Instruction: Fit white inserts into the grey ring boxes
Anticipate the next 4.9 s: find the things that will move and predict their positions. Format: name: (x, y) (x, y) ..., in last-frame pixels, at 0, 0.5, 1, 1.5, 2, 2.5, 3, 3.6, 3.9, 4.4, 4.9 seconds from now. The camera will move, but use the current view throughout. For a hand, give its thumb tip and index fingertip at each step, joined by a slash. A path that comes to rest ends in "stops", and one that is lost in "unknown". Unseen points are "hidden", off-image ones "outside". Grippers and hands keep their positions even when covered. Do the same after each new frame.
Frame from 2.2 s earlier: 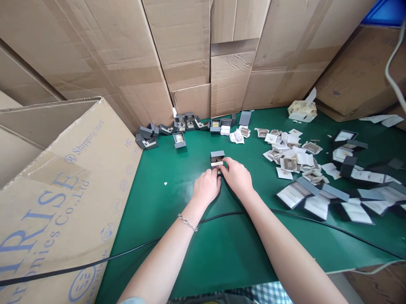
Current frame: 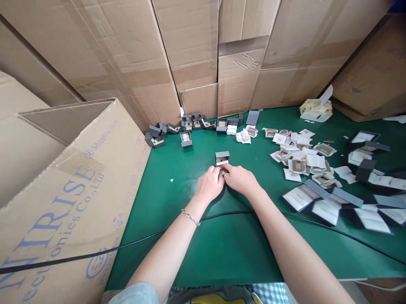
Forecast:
grey hinged ring box: (222, 162) (216, 168) (217, 171) (216, 170) (219, 174) (220, 175) (221, 176) (220, 176) (220, 171) stops
left hand: (219, 174)/(221, 170) (217, 170)/(214, 162) (215, 172)/(215, 163) (214, 167)/(215, 162) (216, 168)/(218, 166) (216, 168)/(220, 168) (217, 169)/(220, 170) (217, 170)/(216, 163) (215, 168)/(212, 160) (212, 165)/(209, 159) (213, 165)/(209, 159)
right hand: (229, 174)/(223, 170) (225, 180)/(217, 178) (231, 167)/(226, 166) (222, 169)/(217, 162) (222, 169)/(218, 168) (222, 169)/(220, 171) (224, 170)/(221, 172) (226, 172)/(222, 159) (250, 158)/(249, 152) (263, 161)/(271, 158) (233, 163)/(233, 158)

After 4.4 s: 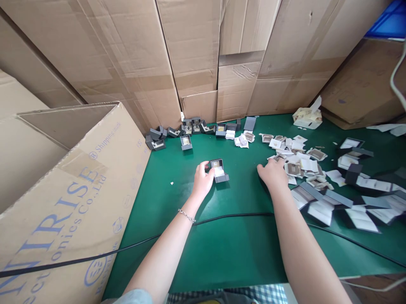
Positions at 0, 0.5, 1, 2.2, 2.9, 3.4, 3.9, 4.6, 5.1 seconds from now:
grey hinged ring box: (219, 171) (219, 172) (220, 172) (223, 176) (219, 179) (220, 178) (221, 176) (225, 180) (224, 178)
white square lid liner: hidden hidden (273, 159) (257, 156) (229, 164) (218, 168) (218, 169) stops
white ring cushion insert: hidden (240, 158) (232, 161) stops
left hand: (212, 168)/(209, 163) (214, 168)/(210, 163) (218, 169)/(209, 161) (219, 174)/(215, 163) (216, 172)/(213, 164) (212, 169)/(214, 163) (214, 168)/(212, 161) (216, 171)/(217, 163) (216, 171)/(218, 163)
right hand: (260, 165)/(268, 162) (233, 167)/(232, 162) (256, 165)/(267, 158) (256, 157)/(253, 156) (231, 162)/(229, 163) (226, 168)/(222, 168) (227, 168)/(224, 169) (227, 168)/(224, 170) (225, 168)/(225, 162)

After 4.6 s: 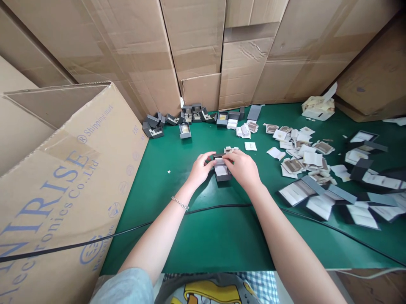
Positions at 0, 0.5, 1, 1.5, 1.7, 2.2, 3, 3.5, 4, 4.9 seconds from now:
grey hinged ring box: (221, 170) (221, 168) (219, 166) (205, 160) (209, 159) (202, 152) stops
white square lid liner: (219, 161) (218, 160) (219, 160) (205, 154) stops
white ring cushion insert: (232, 150) (232, 150) (232, 150) (230, 153) (229, 155) (229, 148) (207, 162) (204, 167) (204, 166) (204, 173)
left hand: (214, 161)/(216, 153) (214, 161)/(216, 153) (214, 162)/(215, 154) (203, 157)/(202, 149) (205, 158)/(203, 149) (191, 147)/(194, 153) (200, 156)/(210, 163) (198, 163)/(208, 171) (200, 161)/(210, 168) (199, 169)/(213, 179)
right hand: (225, 158)/(222, 160) (223, 158)/(224, 152) (221, 159)/(222, 154) (227, 159)/(233, 143) (225, 160)/(229, 145) (222, 154)/(234, 138) (207, 169)/(209, 150) (197, 176)/(201, 153) (208, 166)/(203, 160) (209, 165)/(207, 168)

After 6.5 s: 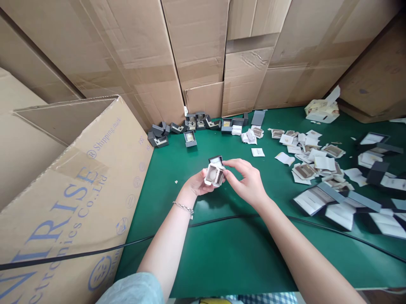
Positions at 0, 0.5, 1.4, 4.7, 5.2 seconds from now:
left hand: (204, 169)/(220, 174) (206, 174)/(218, 179) (205, 174)/(218, 177) (214, 169)/(224, 173) (207, 168)/(219, 170)
right hand: (225, 171)/(221, 166) (222, 173)/(219, 174) (214, 185)/(213, 165) unknown

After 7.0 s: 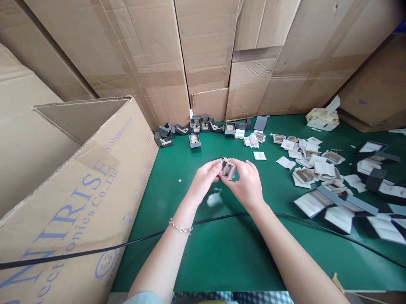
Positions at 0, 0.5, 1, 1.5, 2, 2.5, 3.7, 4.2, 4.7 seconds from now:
white ring cushion insert: (228, 170) (223, 170) (223, 170) (220, 169) (225, 173) (223, 173) (218, 165) (220, 168) (237, 161)
left hand: (221, 163)/(224, 160) (233, 174)/(228, 162) (219, 166)/(228, 168) (214, 162)/(224, 165) (220, 168)/(228, 172) (227, 177)/(229, 167) (223, 172)/(213, 161) (224, 175)/(220, 163) (229, 180)/(209, 154)
right hand: (223, 172)/(226, 161) (228, 173)/(223, 162) (216, 180)/(223, 157) (220, 179)/(220, 161) (225, 182)/(223, 169) (228, 181)/(217, 166) (224, 172)/(225, 159) (221, 174)/(222, 161) (236, 160)/(237, 155)

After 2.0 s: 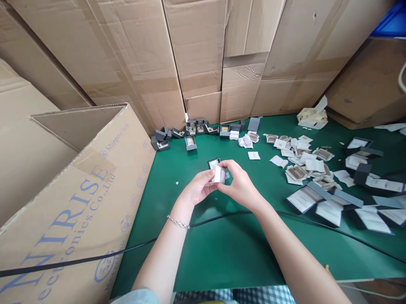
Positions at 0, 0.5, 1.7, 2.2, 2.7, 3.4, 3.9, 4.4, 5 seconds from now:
white ring cushion insert: (219, 174) (217, 174) (212, 167) (215, 169) (231, 162) (224, 168) (221, 171) stops
left hand: (214, 169)/(222, 173) (220, 178)/(222, 168) (218, 173)/(208, 163) (219, 175)/(214, 165) (224, 181)/(204, 156) (227, 184)/(205, 157) (224, 182)/(207, 155) (221, 181)/(211, 156) (219, 178)/(208, 155)
right hand: (220, 182)/(217, 170) (223, 181)/(211, 167) (218, 173)/(219, 160) (215, 175)/(215, 162) (230, 161)/(231, 156) (221, 172)/(223, 160) (221, 176)/(218, 166) stops

